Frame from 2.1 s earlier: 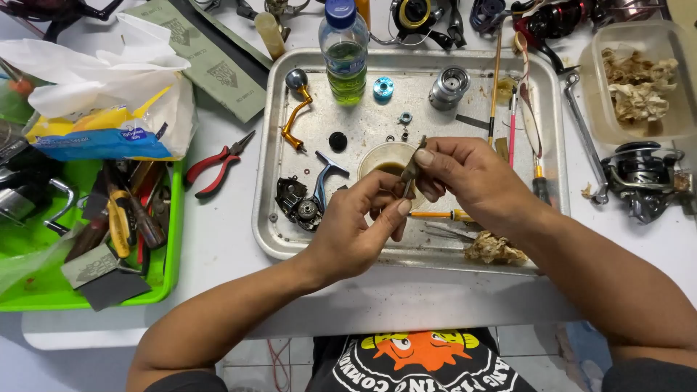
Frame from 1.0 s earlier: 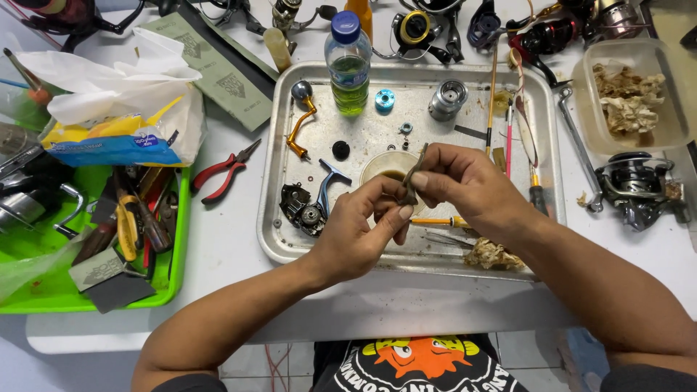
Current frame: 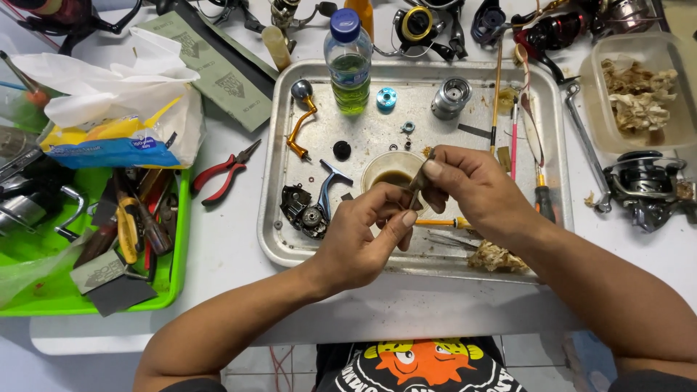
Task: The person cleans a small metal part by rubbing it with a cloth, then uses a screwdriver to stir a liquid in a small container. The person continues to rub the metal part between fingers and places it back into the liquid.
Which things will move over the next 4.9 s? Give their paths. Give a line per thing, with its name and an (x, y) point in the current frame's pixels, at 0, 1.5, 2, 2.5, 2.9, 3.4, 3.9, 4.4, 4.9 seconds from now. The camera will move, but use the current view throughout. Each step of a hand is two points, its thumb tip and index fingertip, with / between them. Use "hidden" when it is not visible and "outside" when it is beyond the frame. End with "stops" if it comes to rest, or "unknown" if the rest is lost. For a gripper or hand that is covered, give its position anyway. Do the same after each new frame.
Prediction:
right hand: (424, 166)/(426, 188) (423, 173)/(421, 189) (408, 190)/(410, 186) (422, 173)/(417, 188) (420, 176)/(419, 184) (424, 166)/(420, 194) (409, 192)/(410, 190) (423, 174)/(418, 191) (414, 184)/(416, 192)

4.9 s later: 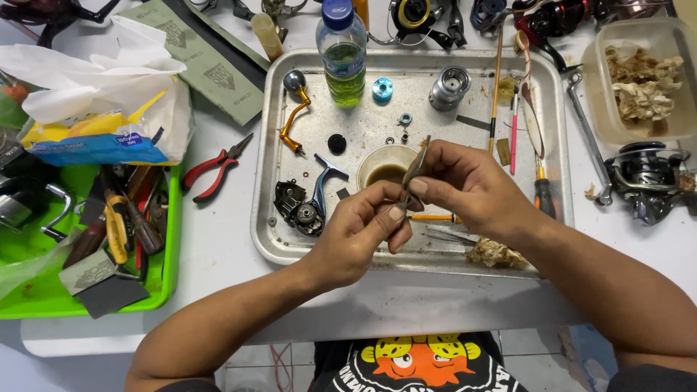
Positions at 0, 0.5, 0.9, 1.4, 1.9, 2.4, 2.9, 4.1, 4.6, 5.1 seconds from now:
left hand: (399, 207)/(421, 209) (410, 220)/(424, 208) (410, 217)/(425, 208) (412, 216)/(427, 207) (410, 214)/(422, 206) (405, 210)/(424, 206) (407, 215)/(425, 216) (400, 200)/(425, 211) (405, 214)/(421, 224) (404, 211)/(429, 213)
right hand: (411, 181)/(413, 188) (427, 158)/(422, 181) (418, 171)/(411, 182) (423, 162)/(422, 189) (406, 182)/(409, 189) (409, 188)/(406, 184) (426, 159)/(423, 182) (414, 180)/(417, 190) (430, 159)/(424, 176) (409, 190)/(407, 177)

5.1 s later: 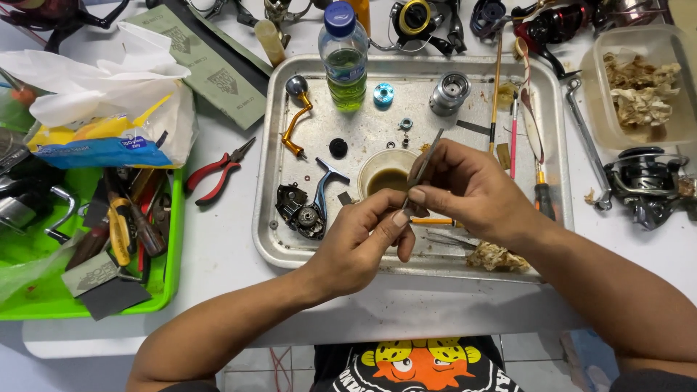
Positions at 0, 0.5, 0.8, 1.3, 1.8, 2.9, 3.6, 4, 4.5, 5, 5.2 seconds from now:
right hand: (408, 194)/(407, 181) (430, 167)/(425, 177) (422, 173)/(420, 182) (408, 193)/(414, 187) (423, 169)/(416, 182) (420, 175)/(417, 186) (418, 177)/(420, 191) (417, 168)/(420, 193) (405, 189)/(413, 196) (423, 168)/(416, 189) (414, 183)/(410, 192)

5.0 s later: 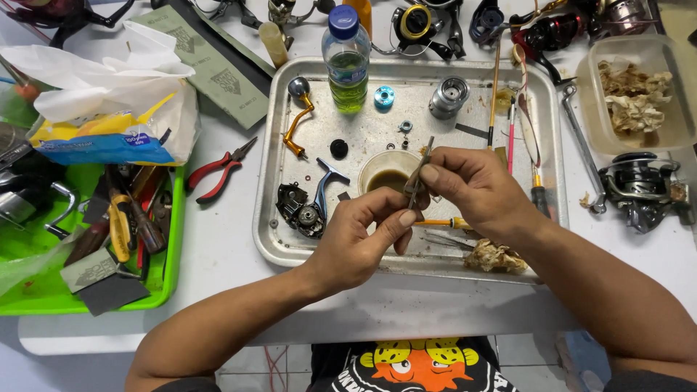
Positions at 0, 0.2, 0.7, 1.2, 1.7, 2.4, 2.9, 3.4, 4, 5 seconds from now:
small folded piece of sandpaper: (416, 179) (414, 177) (416, 176) (418, 175) (418, 172) (426, 166) (427, 169) (426, 168) (427, 169) (422, 163)
right hand: (423, 168)/(417, 189) (414, 183)/(411, 192) (420, 175)/(416, 187) (419, 169)/(416, 185) (408, 192)/(408, 192) (423, 173)/(421, 178) (427, 171)/(425, 177) (420, 171)/(420, 178) (428, 163)/(425, 179) (417, 173)/(414, 174)

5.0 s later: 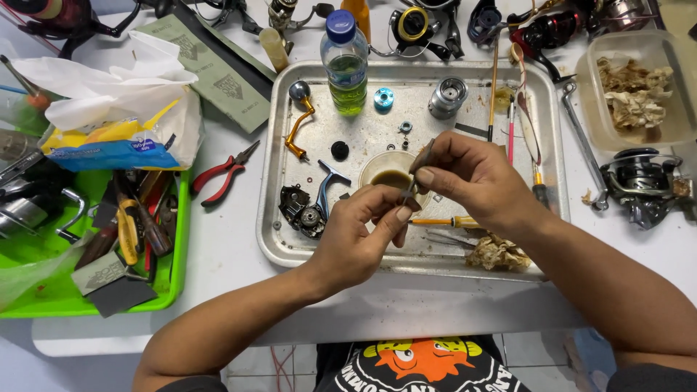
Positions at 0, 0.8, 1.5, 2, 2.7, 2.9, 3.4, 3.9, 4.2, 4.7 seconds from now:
small folded piece of sandpaper: (420, 163) (416, 174) (418, 175) (420, 169) (417, 171) (424, 172) (420, 168) (424, 175) (421, 172) (464, 136)
right hand: (415, 173)/(413, 174) (408, 184)/(409, 195) (413, 176)/(411, 191) (418, 164)/(411, 184) (417, 176)/(412, 187) (428, 167)/(421, 185) (414, 187)/(406, 188) (430, 160)/(418, 193) (426, 161)/(415, 188) (467, 142)/(463, 152)

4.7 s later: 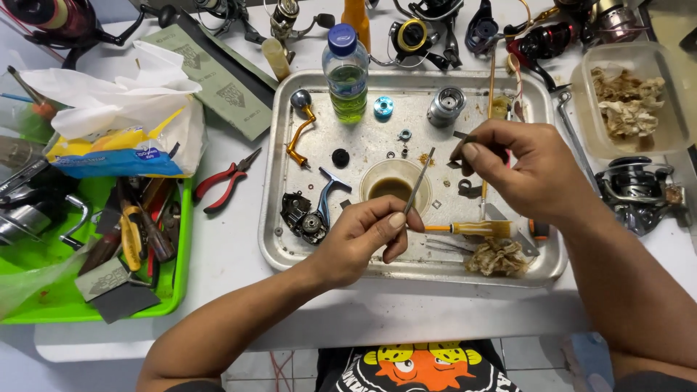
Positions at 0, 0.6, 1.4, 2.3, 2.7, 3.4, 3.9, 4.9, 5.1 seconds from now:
thin metal shaft: (419, 183) (405, 161) (380, 192) (375, 194) (370, 194) (377, 199) (377, 188) (378, 164) (394, 154)
small folded piece of sandpaper: (462, 146) (467, 186) stops
crumpled stained tissue: (497, 257) (497, 257) (497, 257) (497, 257) (497, 257) (497, 257) (497, 257) (484, 262) (492, 231)
left hand: (402, 219)/(420, 230) (398, 201)/(410, 197) (381, 192)/(368, 187) (374, 191)/(359, 193) (374, 197)/(360, 190) (371, 198)/(369, 193) (369, 186)/(367, 182) (359, 157)/(352, 162) (368, 149)/(364, 160)
right hand: (464, 152)/(461, 161) (487, 206)/(483, 189) (466, 188)/(470, 164) (499, 246)/(501, 228) (489, 180)/(496, 165) (404, 209)/(398, 200) (388, 198)/(390, 195) (496, 266)/(505, 263) (499, 249)/(500, 227)

